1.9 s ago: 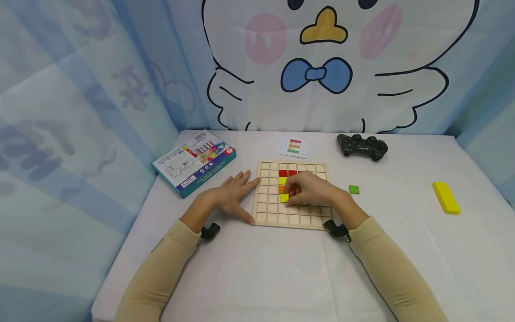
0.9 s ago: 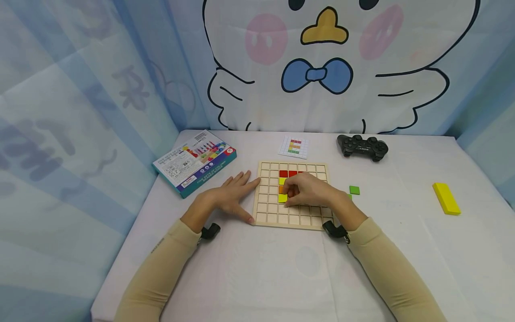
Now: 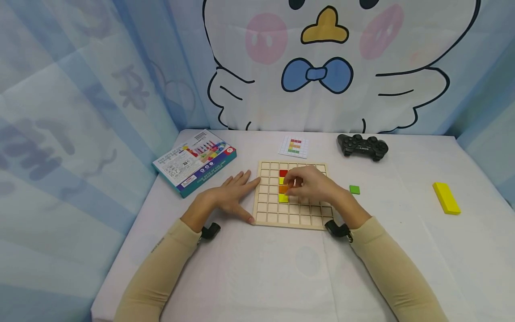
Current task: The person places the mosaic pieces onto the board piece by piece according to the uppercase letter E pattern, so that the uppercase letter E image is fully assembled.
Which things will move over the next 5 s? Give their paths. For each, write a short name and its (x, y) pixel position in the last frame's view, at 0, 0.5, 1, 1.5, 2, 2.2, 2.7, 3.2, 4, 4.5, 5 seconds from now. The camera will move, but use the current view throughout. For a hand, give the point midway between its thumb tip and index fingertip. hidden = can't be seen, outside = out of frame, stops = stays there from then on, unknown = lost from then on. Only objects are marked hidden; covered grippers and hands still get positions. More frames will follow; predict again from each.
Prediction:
green square tile: (355, 190) (355, 190) (355, 190) (355, 190) (355, 190) (355, 190) (355, 189) (354, 189) (352, 183) (345, 178) (336, 172)
right hand: (287, 189) (300, 181) (320, 177) (336, 172) (347, 179) (350, 183) (352, 188) (352, 188) (350, 178) (344, 174) (338, 172)

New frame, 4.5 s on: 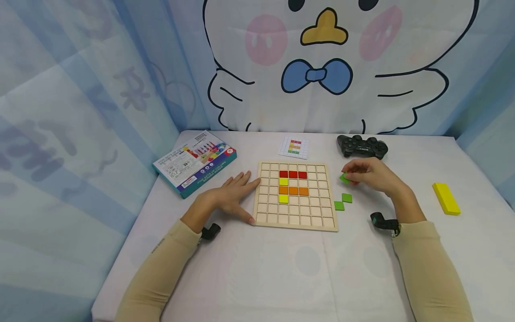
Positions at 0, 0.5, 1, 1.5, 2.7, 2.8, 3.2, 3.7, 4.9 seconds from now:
green square tile: (345, 179) (336, 172) (323, 172) (309, 176) (283, 201) (283, 203) (284, 207) stops
right hand: (344, 175) (338, 172) (326, 173) (312, 179) (287, 203) (287, 205) (286, 209) (286, 210) (296, 191)

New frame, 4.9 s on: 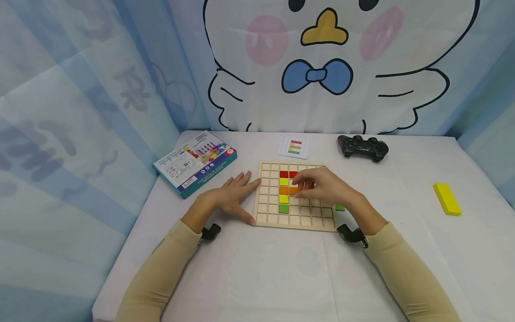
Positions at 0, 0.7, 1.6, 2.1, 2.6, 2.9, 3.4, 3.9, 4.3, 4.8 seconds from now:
green square tile: (348, 198) (348, 198) (348, 198) (348, 198) (347, 198) (347, 198) (348, 197) (346, 189) (339, 182) (326, 179)
right hand: (296, 192) (318, 178) (339, 180) (345, 193) (346, 197) (346, 197) (347, 197) (346, 186) (337, 179) (328, 178)

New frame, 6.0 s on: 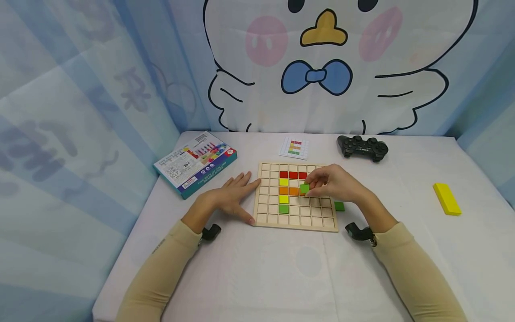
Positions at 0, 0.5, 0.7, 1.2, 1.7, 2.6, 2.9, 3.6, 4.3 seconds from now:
green square tile: (304, 190) (299, 197) (297, 200) (294, 206) stops
right hand: (307, 191) (302, 199) (300, 202) (297, 208) (296, 210) (297, 211) (297, 211) (315, 187) (331, 185)

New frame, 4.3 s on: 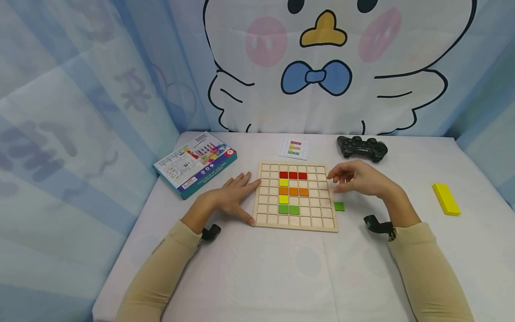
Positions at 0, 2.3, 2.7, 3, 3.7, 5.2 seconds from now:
green square tile: (340, 207) (340, 197) (336, 190) (334, 187) (323, 186) (309, 196)
right hand: (331, 185) (341, 196) (337, 187) (334, 183) (324, 184) (311, 196)

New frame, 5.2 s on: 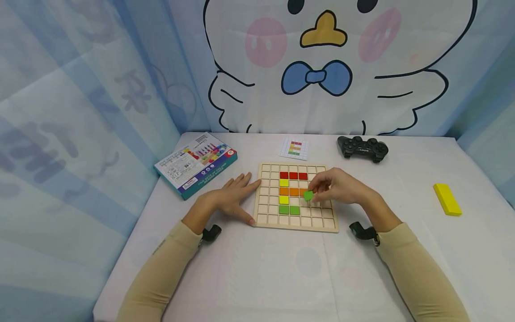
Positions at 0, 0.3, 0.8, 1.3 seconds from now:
green square tile: (309, 196) (308, 200) (307, 209) (305, 210)
right hand: (311, 197) (310, 200) (310, 210) (309, 212)

